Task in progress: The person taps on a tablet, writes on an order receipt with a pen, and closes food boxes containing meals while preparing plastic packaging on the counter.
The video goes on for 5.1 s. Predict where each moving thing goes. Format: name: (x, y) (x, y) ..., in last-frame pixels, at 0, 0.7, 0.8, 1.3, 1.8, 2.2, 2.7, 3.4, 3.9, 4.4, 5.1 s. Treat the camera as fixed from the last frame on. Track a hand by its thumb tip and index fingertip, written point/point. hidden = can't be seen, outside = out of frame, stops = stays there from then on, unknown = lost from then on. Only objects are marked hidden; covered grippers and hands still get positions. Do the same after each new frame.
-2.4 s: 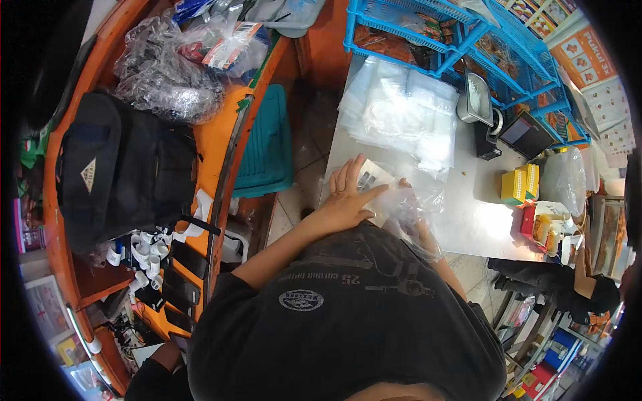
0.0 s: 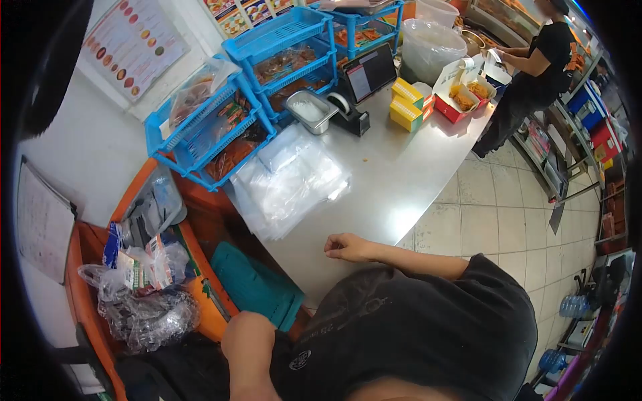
long white order receipt: hidden (464, 66) (464, 41) (381, 187) (378, 206) (379, 193) stops
red and white chicken meal box: (458, 100) (458, 100) (458, 100) (458, 100) (458, 100) (458, 100) (458, 98) (455, 103) (426, 135) (403, 135) (390, 144)
red and white chicken meal box: (480, 91) (480, 91) (480, 91) (480, 91) (480, 91) (480, 91) (480, 91) (479, 91) (460, 110) (443, 113) (436, 115)

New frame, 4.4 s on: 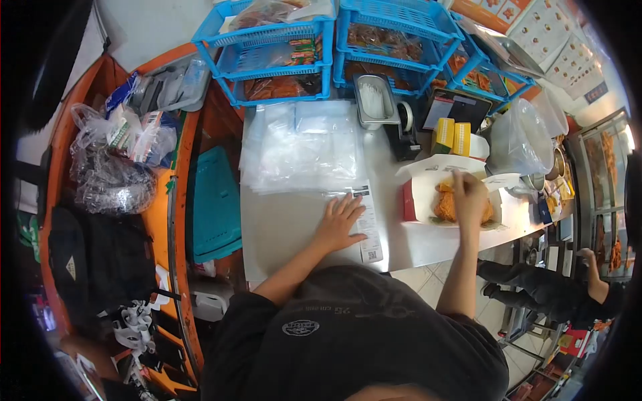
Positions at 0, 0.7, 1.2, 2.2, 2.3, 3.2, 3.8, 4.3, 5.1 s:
red and white chicken meal box: (433, 200) (417, 204) stops
right hand: (448, 176)/(453, 179) (352, 63)/(356, 63) outside (375, 225)/(377, 225) (372, 223)/(374, 224) (376, 221)/(379, 223) (380, 221)/(381, 220) (388, 220)/(384, 220) (377, 227)/(382, 231)

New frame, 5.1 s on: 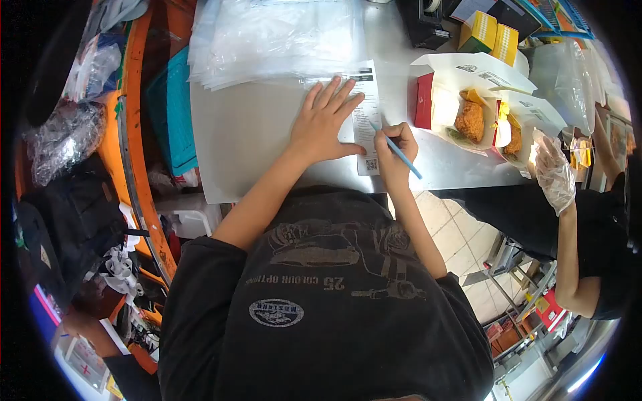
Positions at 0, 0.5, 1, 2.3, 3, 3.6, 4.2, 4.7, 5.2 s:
light blue pen: (399, 153) (399, 154) (399, 159) (395, 169) (397, 167) (399, 175) hidden hidden hidden
right hand: (379, 132)/(385, 139) (374, 135)/(381, 140) (376, 139)/(382, 145) (375, 149)/(381, 154) (379, 149)/(385, 153) (391, 149)/(396, 149) (352, 160)/(353, 151) (357, 136)/(363, 126) (362, 123)/(362, 116)

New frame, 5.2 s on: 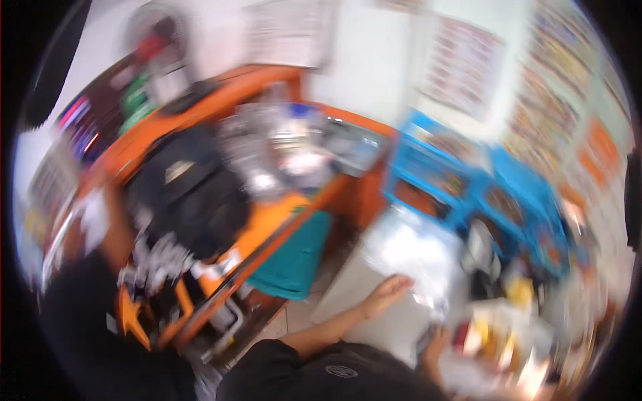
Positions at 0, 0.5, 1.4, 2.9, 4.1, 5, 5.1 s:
light blue pen: hidden (426, 341) (453, 332) (449, 320) stops
left hand: (408, 291)/(410, 290) (466, 397)/outside (424, 339)/(435, 324) (449, 345)/(456, 330) (426, 336)/(436, 320) (424, 338)/(431, 326) (425, 337)/(431, 327)
right hand: (430, 329)/(431, 326) (430, 333)/(437, 328) (446, 330)/(449, 327) (464, 364)/(463, 366) (472, 369)/(469, 370) (479, 366)/(494, 371) (479, 365)/(493, 370)

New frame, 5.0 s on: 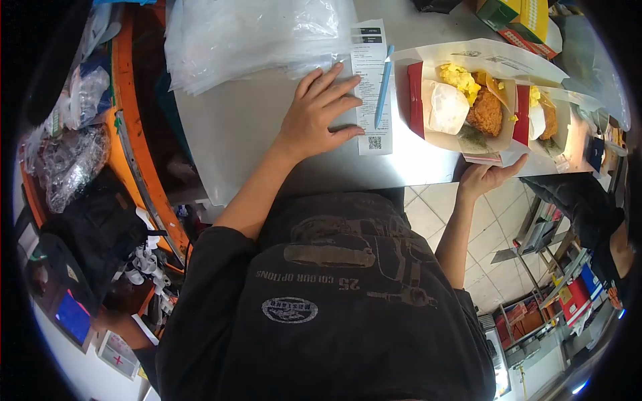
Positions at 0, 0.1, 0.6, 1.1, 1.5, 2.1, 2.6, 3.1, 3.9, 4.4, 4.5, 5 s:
left hand: (359, 130)/(357, 105) (359, 130)/(357, 106) (359, 132)/(355, 112) (358, 129)/(354, 107) (404, 120)/(390, 106) (291, 33)/(299, 39) (200, 55)/(194, 45) unknown
right hand: (496, 150)/(524, 155) (495, 149)/(521, 153) (493, 149)/(518, 150) (494, 147)/(517, 149) (512, 148)/(500, 135) (485, 169)/(492, 156) (527, 135)/(525, 139) (513, 150)/(496, 154) (511, 146)/(497, 153) (509, 144)/(495, 151) (510, 145)/(496, 152) (525, 151)/(518, 147)

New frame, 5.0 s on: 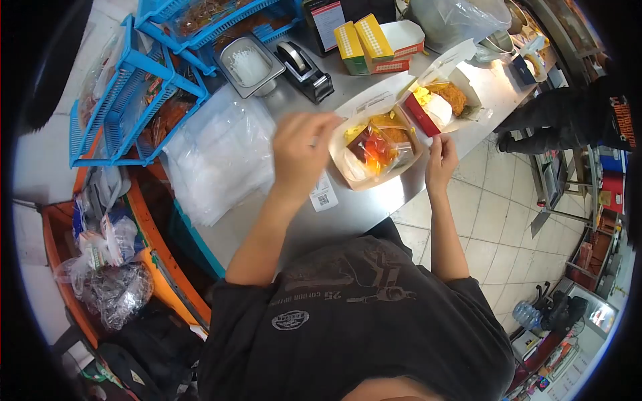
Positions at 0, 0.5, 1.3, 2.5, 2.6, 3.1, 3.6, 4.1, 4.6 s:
red and white chicken meal box: (376, 149) (358, 169) (363, 168) (360, 167) (360, 163) (352, 162) (355, 157) (356, 155) (359, 163)
left hand: (336, 136)/(328, 114) (315, 117)/(315, 112) (329, 184)/(322, 168) (366, 199)/(364, 195) (368, 189)/(368, 187) (366, 187)/(366, 184) (366, 183)/(372, 164) (371, 182)/(371, 159) (413, 110)/(412, 111)
right hand: (437, 138)/(432, 140) (420, 103)/(427, 90) (400, 172)/(397, 149) (387, 158)/(383, 145) (349, 119)/(352, 116) (326, 95)/(333, 96) (384, 182)/(419, 150) (427, 159)/(428, 136) (478, 100)/(477, 99)

